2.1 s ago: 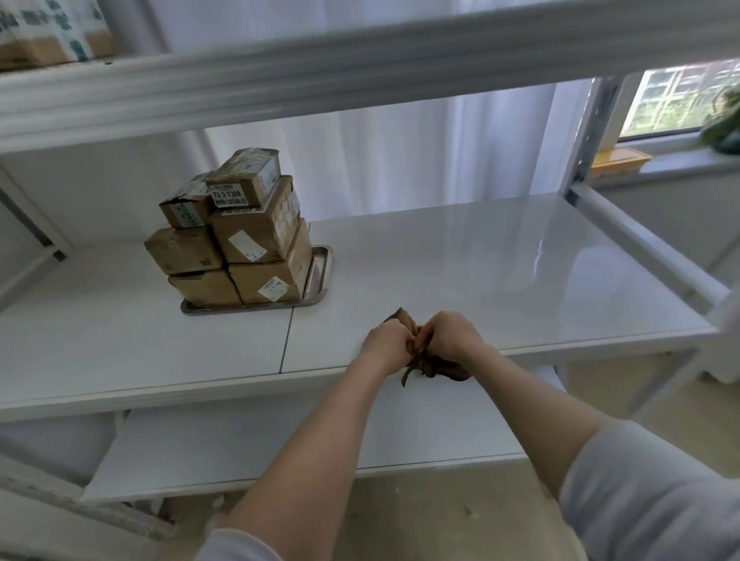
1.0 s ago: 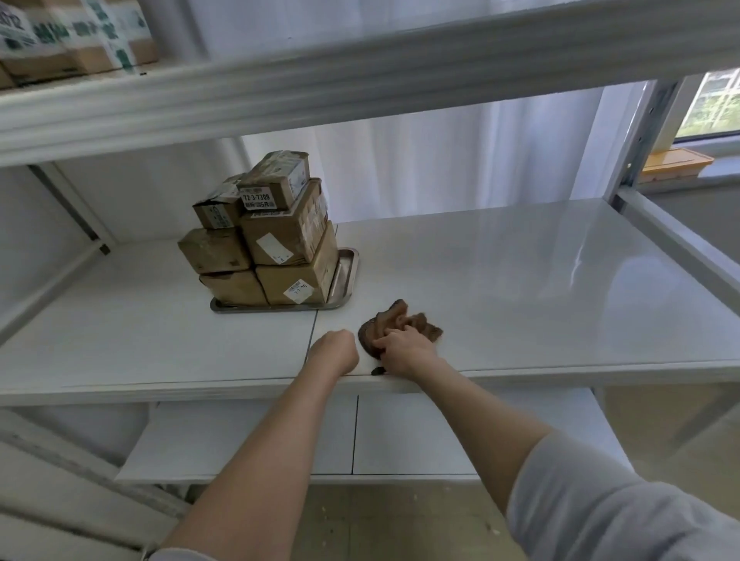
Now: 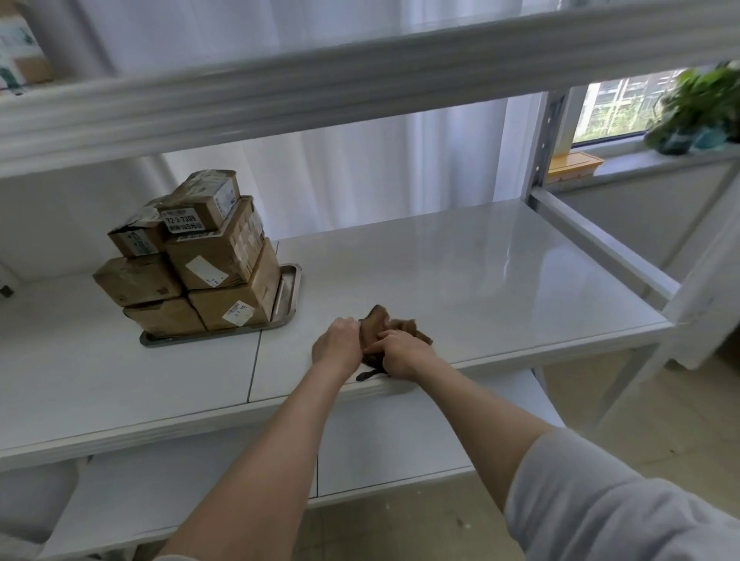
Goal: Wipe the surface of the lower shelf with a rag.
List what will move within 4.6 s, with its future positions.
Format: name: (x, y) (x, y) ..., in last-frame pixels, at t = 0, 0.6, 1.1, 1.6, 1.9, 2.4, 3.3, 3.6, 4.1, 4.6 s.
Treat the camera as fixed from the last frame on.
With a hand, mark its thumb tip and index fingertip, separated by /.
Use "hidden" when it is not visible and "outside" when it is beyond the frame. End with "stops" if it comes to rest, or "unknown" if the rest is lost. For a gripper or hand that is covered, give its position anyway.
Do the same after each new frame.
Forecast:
brown rag: (390, 334) (548, 266) (460, 266) (517, 236) (450, 238) (526, 235) (622, 301) (529, 316) (339, 349) (259, 368)
left hand: (347, 339)/(358, 327) (461, 293)/(455, 268) (443, 257)/(422, 249) (446, 253)/(431, 245) (421, 247)/(415, 239) (442, 262)/(436, 251) (496, 328)/(488, 320) (444, 342)/(435, 329) (284, 388)/(285, 381) (224, 380)/(229, 375)
right hand: (385, 354)/(362, 349) (546, 278)/(526, 272) (445, 284)/(437, 281) (502, 245)/(493, 238) (445, 246)/(431, 246) (521, 242)/(504, 234) (614, 316)/(585, 304) (518, 333)/(491, 323) (330, 378)/(303, 367) (272, 349)/(250, 352)

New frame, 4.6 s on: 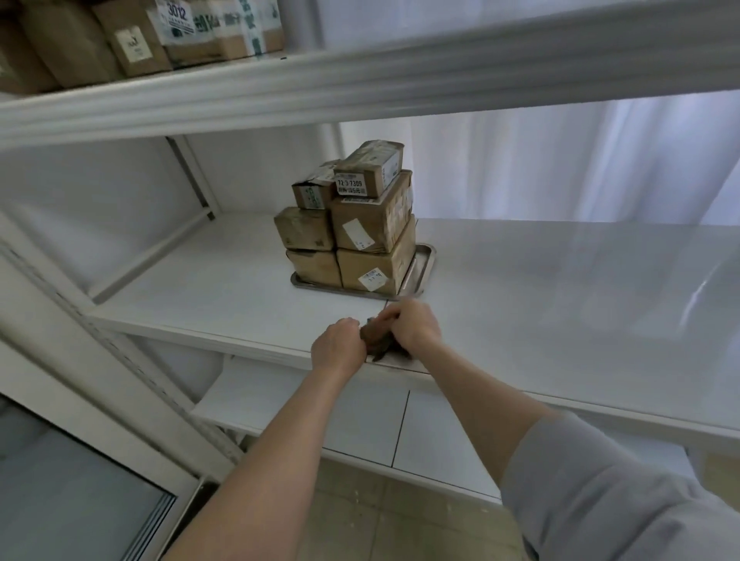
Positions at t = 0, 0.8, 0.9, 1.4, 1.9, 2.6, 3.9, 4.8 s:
brown rag: (382, 335) (529, 381) (584, 390) (524, 390) (499, 347) (570, 286) (498, 239) (494, 286)
left hand: (351, 335)/(355, 332) (506, 370)/(522, 381) (549, 376)/(568, 385) (500, 362)/(502, 358) (449, 282)/(429, 307) (565, 246)/(561, 246) (474, 189)/(477, 182) (478, 279)/(476, 277)
right hand: (397, 321)/(377, 318) (552, 384)/(528, 387) (619, 390)/(590, 386) (551, 389)/(543, 382) (512, 335)/(487, 321) (593, 265)/(582, 256) (534, 210)/(526, 192) (514, 271)/(520, 274)

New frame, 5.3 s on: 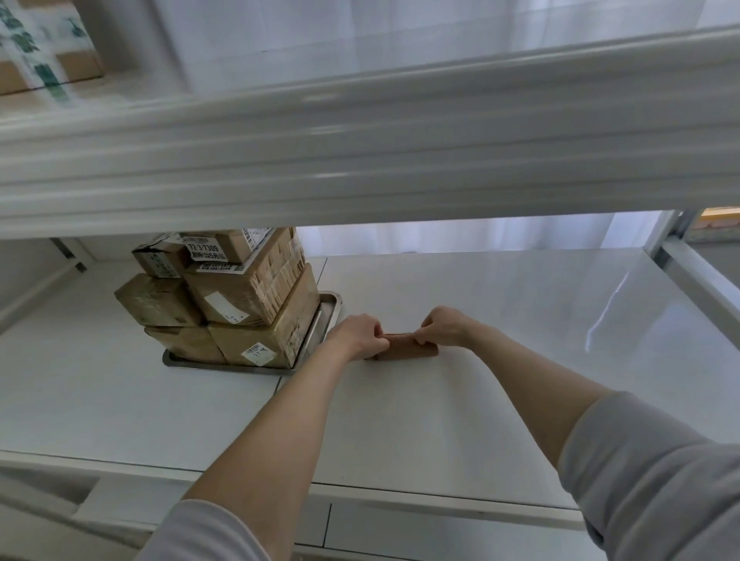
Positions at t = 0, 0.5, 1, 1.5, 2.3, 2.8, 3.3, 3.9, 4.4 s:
brown rag: (404, 346) (406, 351) (384, 344) (351, 356) (320, 291) (312, 322) stops
left hand: (382, 341)/(381, 343) (393, 340)/(388, 324) (378, 344)/(374, 340) (343, 361)/(333, 350) (217, 372)/(215, 368) (218, 377)/(220, 373) (223, 373)/(223, 372) (219, 374)/(223, 367) (215, 373)/(219, 367)
right hand: (416, 336)/(428, 348) (405, 342)/(431, 338) (389, 312)/(401, 308) (349, 365)/(351, 362) (318, 304)/(328, 290) (298, 336)/(321, 318) (310, 333)/(324, 314) (316, 342)/(327, 342) (323, 349)/(330, 339)

